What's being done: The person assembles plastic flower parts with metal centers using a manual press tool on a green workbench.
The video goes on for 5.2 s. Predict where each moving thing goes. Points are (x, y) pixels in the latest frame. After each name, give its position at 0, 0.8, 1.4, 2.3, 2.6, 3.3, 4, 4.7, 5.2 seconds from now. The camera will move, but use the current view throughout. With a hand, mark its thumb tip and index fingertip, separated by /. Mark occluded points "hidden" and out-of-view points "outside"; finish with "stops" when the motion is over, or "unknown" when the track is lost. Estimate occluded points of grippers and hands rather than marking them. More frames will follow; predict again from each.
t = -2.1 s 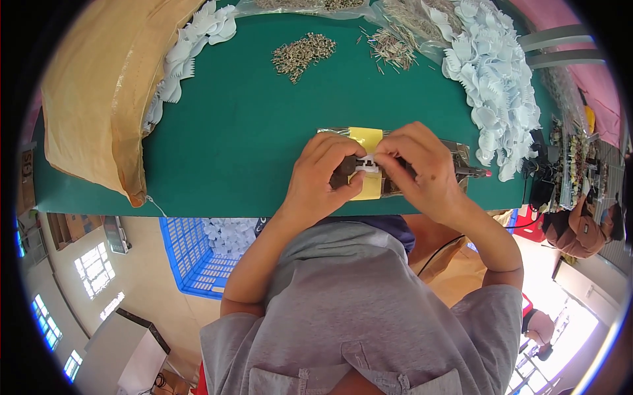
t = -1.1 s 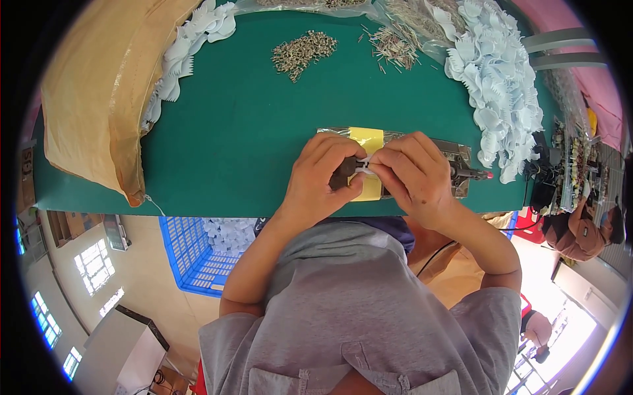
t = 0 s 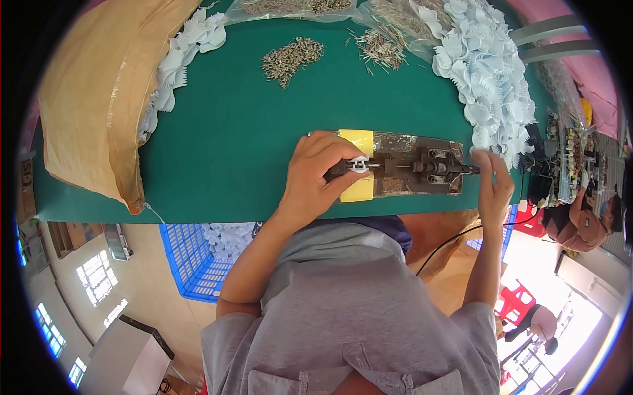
press lever with red handle: (477, 171) (493, 171) (483, 171) stops
white plastic claw clip: (359, 165) (349, 164) (268, 247) hidden hidden hidden hidden hidden hidden
white toothed plastic clip half: hidden hidden hidden (213, 48) (261, 130) (286, 152) (318, 160) (352, 170) (349, 169)
white toothed plastic clip half: hidden hidden hidden hidden (432, 67) (372, 91) (353, 134) (351, 158) (351, 159)
left hand: (359, 173)/(357, 161) (354, 171)/(351, 159) (270, 259)/(262, 229) (197, 45)/(202, 48) (235, 121)/(238, 113) (269, 165)/(280, 148) (344, 202)/(368, 182) (338, 176)/(338, 135) (346, 176)/(347, 154)
right hand: (475, 156)/(473, 148) (527, 145)/(518, 172) (520, 149)/(513, 170) (490, 122)/(487, 121) (444, 64)/(424, 48) (390, 110)/(382, 97) (360, 133)/(359, 120) (368, 173)/(365, 155) (364, 172)/(366, 166)

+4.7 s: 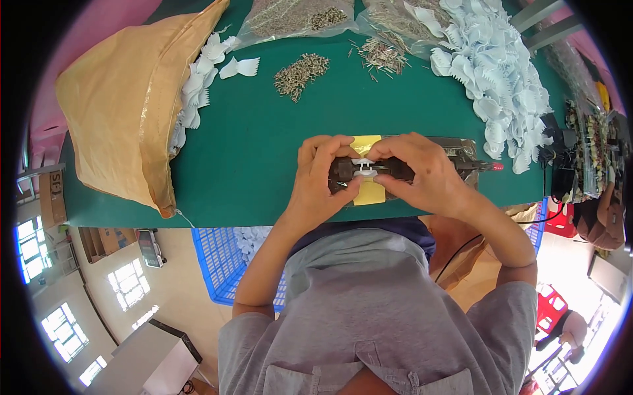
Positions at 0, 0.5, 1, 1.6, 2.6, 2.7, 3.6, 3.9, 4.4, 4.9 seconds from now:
left hand: (354, 180)/(350, 140) (362, 180)/(360, 158) (362, 176)/(360, 158) (367, 178)/(362, 163) stops
right hand: (380, 175)/(374, 158) (377, 175)/(376, 168) (380, 170)/(382, 159) (383, 82)/(387, 78) (369, 94)/(367, 85) (347, 78)/(346, 71) (355, 94)/(356, 89) (339, 102)/(342, 97) (379, 166)/(375, 162) (374, 171)/(377, 160)

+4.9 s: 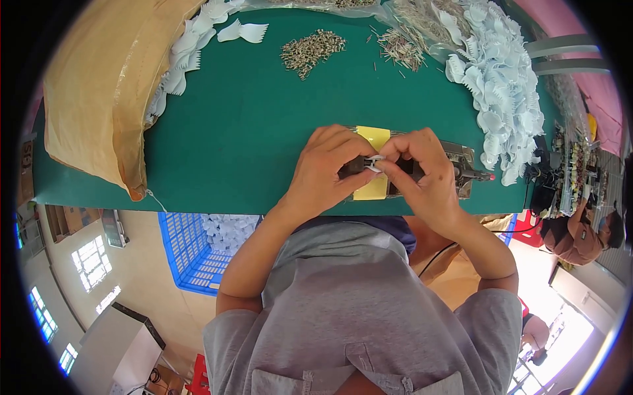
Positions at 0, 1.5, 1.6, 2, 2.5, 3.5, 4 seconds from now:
press lever with red handle: (488, 177) (504, 182) (490, 177) (498, 179) (489, 176) stops
white toothed plastic clip half: (374, 169) (368, 165) (362, 164) (305, 226) hidden hidden hidden
white toothed plastic clip half: (375, 158) (370, 157) (364, 156) (302, 217) hidden hidden hidden
left hand: (368, 175)/(368, 156) (369, 168)/(366, 157) (368, 168)/(366, 158) (316, 230)/(299, 201) (225, 48)/(245, 31) (357, 200)/(377, 181) (363, 190)/(383, 171)
right hand: (380, 166)/(386, 156) (538, 161)/(523, 185) (515, 156)/(501, 178) (539, 160)/(527, 186) (517, 148)/(507, 151) (457, 72)/(444, 53) (464, 66)/(454, 56)

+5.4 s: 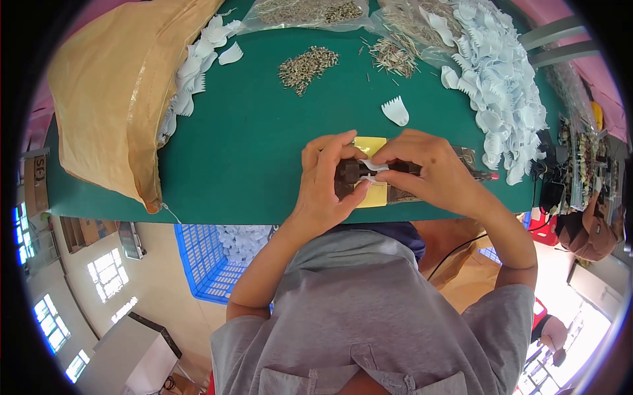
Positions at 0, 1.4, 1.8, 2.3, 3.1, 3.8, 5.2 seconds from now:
left hand: (363, 183)/(351, 134) (361, 186)/(363, 149) (362, 183)/(367, 154) (364, 183)/(369, 162) (361, 183)/(362, 162) (357, 184)/(373, 167) (369, 184)/(380, 167)
right hand: (385, 175)/(377, 162) (410, 121)/(408, 118) (398, 84)/(403, 84) (397, 170)/(395, 157) (383, 169)/(385, 164) (445, 93)/(444, 92) (365, 80)/(362, 75)

